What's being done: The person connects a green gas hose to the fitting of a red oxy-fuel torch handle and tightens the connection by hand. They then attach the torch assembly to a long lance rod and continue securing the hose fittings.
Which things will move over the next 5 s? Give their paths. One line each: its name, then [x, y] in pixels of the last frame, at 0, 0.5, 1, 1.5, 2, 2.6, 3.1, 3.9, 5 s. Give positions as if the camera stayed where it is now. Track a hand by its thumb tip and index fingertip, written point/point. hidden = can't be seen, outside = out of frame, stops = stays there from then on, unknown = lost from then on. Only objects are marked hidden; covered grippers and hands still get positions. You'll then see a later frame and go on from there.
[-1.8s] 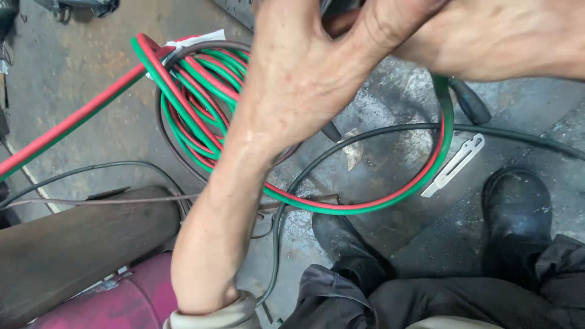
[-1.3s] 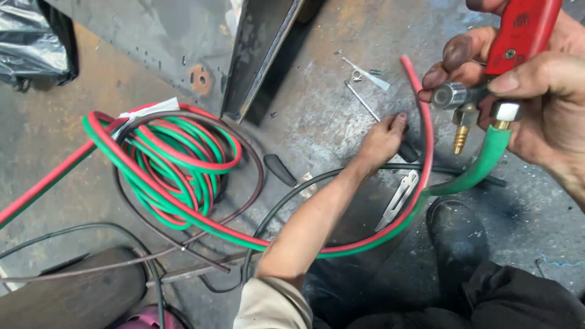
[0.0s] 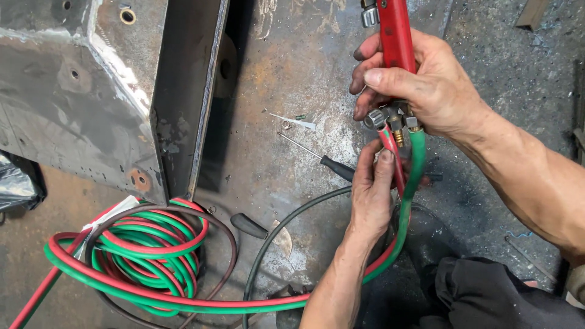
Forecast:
red-handled gas torch: [397, 41] [369, 72] [375, 54] [364, 71] [329, 135] [351, 158] [336, 177] [334, 175] [339, 169]
green and red twin gas hose: [414, 169] [407, 182] [389, 181] [343, 180] [274, 224] [284, 232] [278, 240] [258, 211] [283, 185]
left hand: [387, 153]/[402, 146] [375, 154]/[404, 154] [358, 167]/[334, 151] [337, 188]/[346, 169] [253, 233]/[277, 252] [273, 247]/[293, 246] [258, 249]/[292, 256] [267, 229]/[261, 215] [194, 221]/[238, 214]
right hand: [375, 75]/[365, 54] [381, 78]/[350, 82] [369, 73]/[363, 65] [371, 110]/[364, 71] [361, 140]/[374, 115] [363, 147]/[339, 137] [342, 166]/[315, 161] [344, 178]/[327, 164] [346, 172]/[327, 158]

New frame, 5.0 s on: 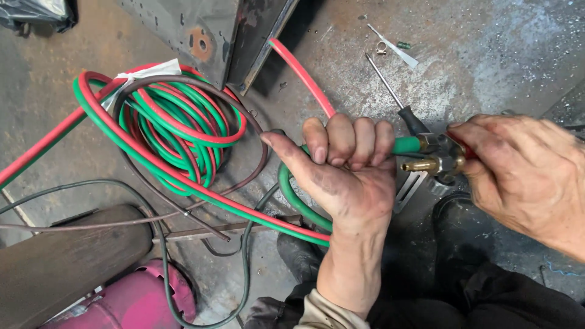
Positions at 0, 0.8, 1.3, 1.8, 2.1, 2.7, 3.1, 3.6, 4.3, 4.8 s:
red-handled gas torch: [462, 149] [475, 226] [496, 159] [494, 211] [478, 190] [487, 177] [485, 198] [495, 157] [467, 181] [492, 194]
green and red twin gas hose: [398, 145] [445, 210] [437, 135] [462, 179] [457, 148] [457, 155] [455, 159] [442, 138] [445, 153] [459, 179]
left hand: [261, 140]/[321, 156] [345, 174]/[362, 206] [331, 127]/[379, 119] [358, 109]/[382, 164] [386, 76]/[406, 130] [354, 97]/[396, 132] [380, 106]/[403, 149] [356, 107]/[404, 109] [379, 100]/[415, 120] [435, 187]/[456, 160]
right hand: [465, 155]/[456, 129] [461, 224]/[476, 235] [493, 167]/[506, 166] [468, 188]/[513, 233] [470, 172]/[511, 214] [467, 169]/[490, 174] [454, 159]/[497, 213] [476, 153]/[505, 165] [457, 178]/[487, 207] [482, 215]/[480, 192]

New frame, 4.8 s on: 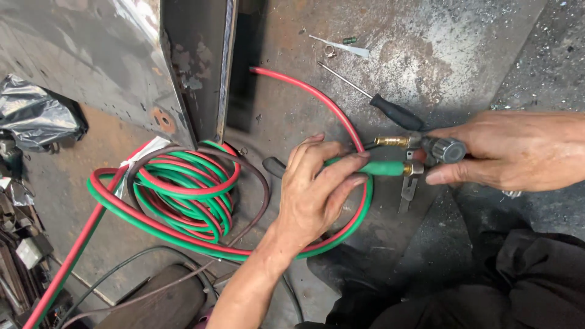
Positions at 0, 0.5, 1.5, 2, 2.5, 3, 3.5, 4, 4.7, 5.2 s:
red-handled gas torch: [441, 154] [439, 165] [448, 136] [430, 134] [429, 139] [415, 145] [416, 153] [405, 160] [398, 162] [405, 151]
green and red twin gas hose: [373, 168] [375, 175] [356, 158] [342, 171] [343, 181] [332, 165] [350, 188] [339, 194] [330, 196] [330, 176]
left hand: [361, 181]/[357, 154] [383, 190]/[380, 177] [337, 177]/[329, 160] [320, 195]/[310, 179] [323, 201]/[320, 182] [319, 183]/[306, 172] [340, 199]/[347, 186] [351, 196]/[356, 186] [337, 204]/[341, 185] [334, 188]/[330, 168]
right hand: [433, 181]/[435, 153] [435, 185]/[447, 159] [460, 131]/[441, 110] [449, 143]/[419, 115] [450, 135]/[418, 121] [436, 138]/[425, 125] [438, 149]/[410, 137] [423, 157]/[400, 145] [416, 156]/[397, 143] [425, 151]/[408, 131]

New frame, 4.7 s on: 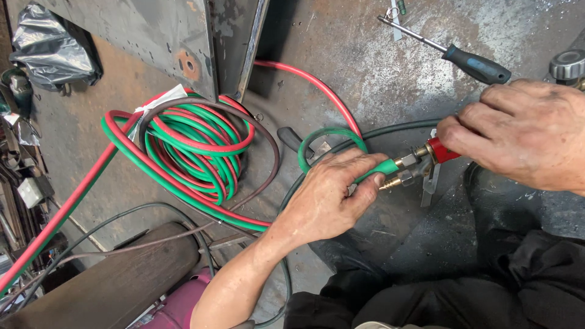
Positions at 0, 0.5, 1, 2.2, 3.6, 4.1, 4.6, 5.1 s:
red-handled gas torch: [444, 148] [448, 139] [453, 141] [435, 150] [457, 147] [446, 167] [462, 152] [463, 172]
green and red twin gas hose: [373, 171] [376, 150] [376, 155] [371, 156] [378, 160] [386, 186] [379, 182] [385, 190]
left hand: [380, 180]/[388, 161] [378, 164]/[378, 141] [382, 163]/[383, 144] [384, 166]/[381, 146] [369, 171]/[378, 154] [391, 191]/[387, 199] [376, 194]/[371, 199] [383, 210]/[371, 197]
right hand: [466, 143]/[448, 127] [471, 142]/[457, 118] [474, 148]/[457, 121] [460, 150]/[445, 130] [473, 164]/[451, 128] [477, 162]/[435, 132] [483, 151]/[455, 128] [464, 181]/[466, 141]

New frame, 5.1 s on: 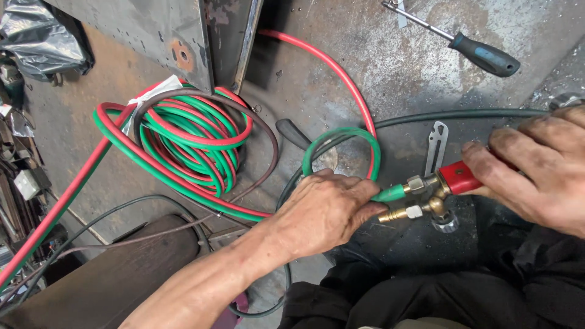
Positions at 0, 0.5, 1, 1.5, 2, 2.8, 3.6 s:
red-handled gas torch: [464, 175] [485, 124] [453, 147] [451, 165] [444, 133] [452, 156] [389, 140]
green and red twin gas hose: [384, 195] [366, 121] [372, 144] [318, 141] [354, 134] [342, 128] [296, 77]
left hand: [382, 215]/[370, 201] [349, 136]/[333, 135] [294, 131]/[325, 126] [282, 137]/[327, 151] [296, 127]/[330, 119] [298, 121]/[341, 123] [347, 111]/[391, 96]
right hand: [465, 184]/[468, 144] [470, 144]/[483, 109] [459, 158]/[461, 132] [449, 164]/[449, 156] [441, 143]/[452, 133] [442, 143]/[449, 145] [414, 157]/[409, 129]

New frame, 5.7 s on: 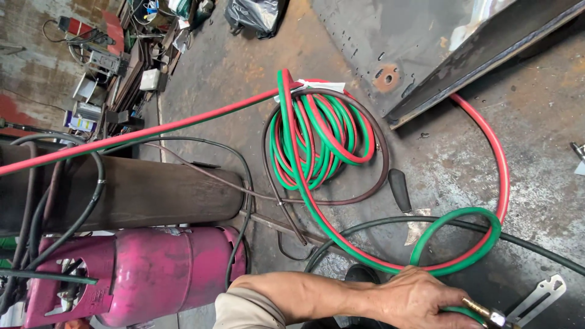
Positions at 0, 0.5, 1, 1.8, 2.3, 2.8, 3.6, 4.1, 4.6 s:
green and red twin gas hose: [452, 311] [439, 275] [459, 265] [441, 248] [428, 248] [467, 231] [467, 250] [449, 229] [477, 215]
left hand: outside/[465, 316] [462, 328]/[469, 324] [460, 286]/[460, 264] [444, 262]/[438, 244] [447, 267]/[440, 264] [455, 242]/[471, 222] [482, 268]/[464, 251] [481, 242]/[462, 243] [479, 221]/[477, 209]

